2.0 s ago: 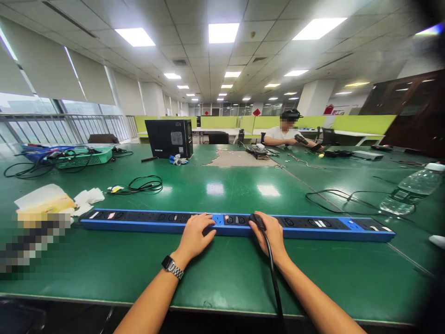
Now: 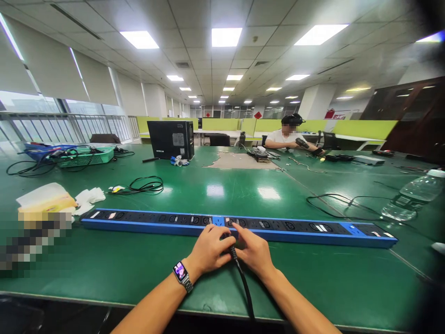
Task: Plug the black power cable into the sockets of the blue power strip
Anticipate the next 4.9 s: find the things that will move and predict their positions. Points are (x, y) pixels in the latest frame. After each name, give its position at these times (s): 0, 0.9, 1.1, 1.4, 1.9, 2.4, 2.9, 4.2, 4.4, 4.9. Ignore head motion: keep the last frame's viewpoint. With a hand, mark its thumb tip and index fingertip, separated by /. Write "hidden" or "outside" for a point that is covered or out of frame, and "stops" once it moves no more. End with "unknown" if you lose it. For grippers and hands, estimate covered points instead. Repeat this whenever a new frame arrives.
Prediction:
black power cable with plug: (240, 269) (207, 249) (191, 243) (179, 247) (179, 249) (182, 242) (214, 247) (272, 241) (276, 246) (269, 248)
left hand: (230, 252)/(236, 243) (210, 220)/(211, 211) (191, 211)/(190, 202) (181, 215)/(180, 206) (183, 222)/(188, 214) (191, 211)/(191, 202) (218, 221)/(221, 214) (211, 222)/(214, 218) stops
right hand: (230, 243)/(230, 225) (234, 236)/(233, 238) (236, 235)/(234, 239) (238, 234)/(237, 241) (234, 236)/(235, 244) (234, 236)/(238, 247) (236, 234)/(247, 251) (258, 213)/(259, 206) (258, 221)/(256, 213) (252, 223)/(248, 215)

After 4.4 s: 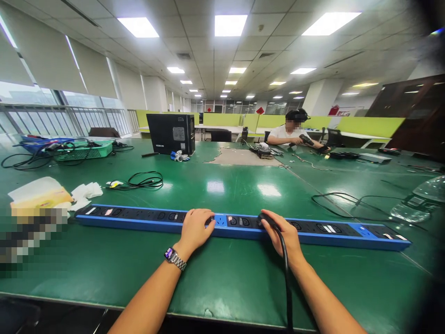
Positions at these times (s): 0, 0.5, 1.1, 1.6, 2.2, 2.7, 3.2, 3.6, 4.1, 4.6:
black power cable with plug: (284, 248) (275, 250) stops
left hand: (214, 221)/(217, 216) (215, 221)/(217, 217) (215, 221)/(217, 217) (215, 221)/(217, 217) (215, 221)/(218, 217) (215, 221)/(217, 217) (215, 221)/(217, 217) (215, 221)/(217, 217) (215, 221)/(218, 217) (224, 235)/(220, 214)
right hand: (264, 220)/(262, 212) (257, 223)/(253, 214) (257, 224)/(256, 214) (256, 224)/(260, 214) (256, 224)/(260, 217) stops

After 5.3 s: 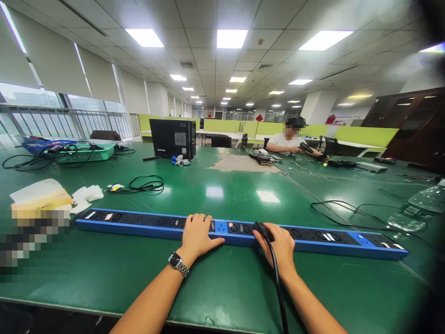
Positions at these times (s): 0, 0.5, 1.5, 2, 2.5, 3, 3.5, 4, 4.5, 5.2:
black power cable with plug: (273, 256) (251, 272) (181, 251) (178, 254) (177, 247) (176, 258) (175, 254) (210, 255) (223, 257) (237, 257)
left hand: (222, 239)/(213, 219) (244, 260)/(255, 243) (189, 216)/(188, 215) (191, 221)/(191, 216) (190, 213)/(188, 215) (191, 226)/(194, 221) (190, 216)/(189, 210) (228, 219)/(225, 221) (228, 232)/(230, 213) (233, 234)/(233, 228)
right hand: (255, 229)/(261, 226) (239, 245)/(238, 240) (246, 235)/(246, 238) (245, 235)/(246, 241) (246, 237)/(246, 243) (246, 236)/(246, 243) (246, 236)/(247, 243) (246, 235)/(247, 243) (244, 237)/(246, 244) (234, 253)/(238, 229)

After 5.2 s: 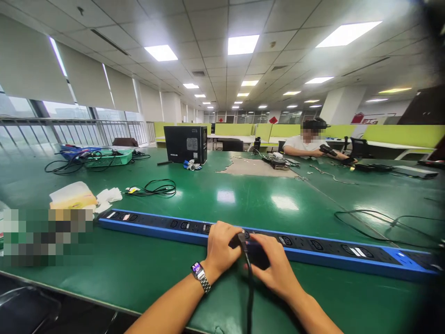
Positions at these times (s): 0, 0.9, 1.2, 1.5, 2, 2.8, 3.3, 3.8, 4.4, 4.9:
black power cable with plug: (250, 267) (312, 264) (301, 262) (291, 265) (293, 266) (266, 280) (230, 257) (237, 264) (187, 241) (185, 257)
left hand: (245, 243)/(245, 235) (238, 237)/(239, 228) (238, 238)/(240, 231) (238, 238)/(239, 232) (238, 237)/(240, 233) (257, 261)/(261, 249) (222, 226)/(226, 216) (232, 238)/(237, 226) (193, 208)/(190, 201) (197, 227)/(200, 221)
right hand: (246, 262)/(250, 237) (285, 232)/(283, 229) (275, 230)/(274, 230) (269, 232)/(269, 231) (268, 235)/(273, 232) (254, 252)/(252, 242) (260, 241)/(266, 234) (260, 240)/(264, 243) (267, 238)/(267, 243) (268, 237)/(268, 245)

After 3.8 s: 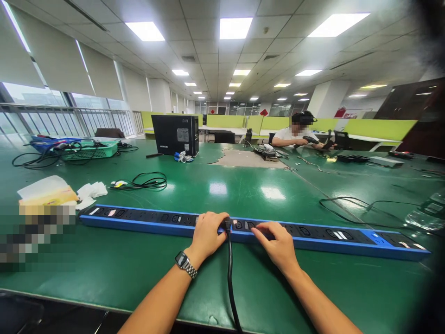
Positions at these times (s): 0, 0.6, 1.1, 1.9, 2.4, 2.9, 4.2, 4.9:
black power cable with plug: (230, 253) (179, 234) (177, 251) (179, 250) (220, 250) (229, 254) (283, 252) (283, 251)
left hand: (225, 229)/(230, 217) (184, 200)/(181, 193) (189, 219)/(192, 213) (190, 219)/(190, 212) (229, 224)/(230, 215) (227, 226)/(232, 218) (231, 231)/(233, 228) (233, 235)/(237, 228)
right hand: (252, 229)/(256, 231) (259, 226)/(259, 231) (260, 226)/(259, 233) (260, 225)/(259, 233) (258, 225)/(257, 233) (240, 245)/(245, 224) (261, 225)/(265, 218) (262, 223)/(264, 220)

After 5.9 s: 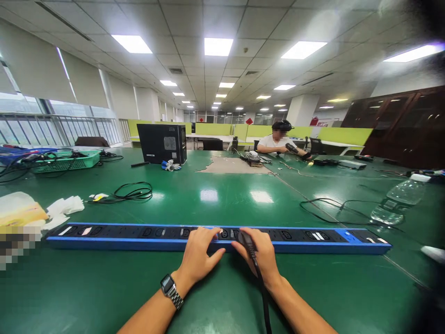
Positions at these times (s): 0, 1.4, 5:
black power cable with plug: (257, 266) (188, 250) (214, 263)
left hand: (221, 248)/(222, 232) (187, 219)/(186, 210) (210, 237)/(217, 227)
right hand: (234, 241)/(239, 230) (233, 246)/(230, 239) unknown

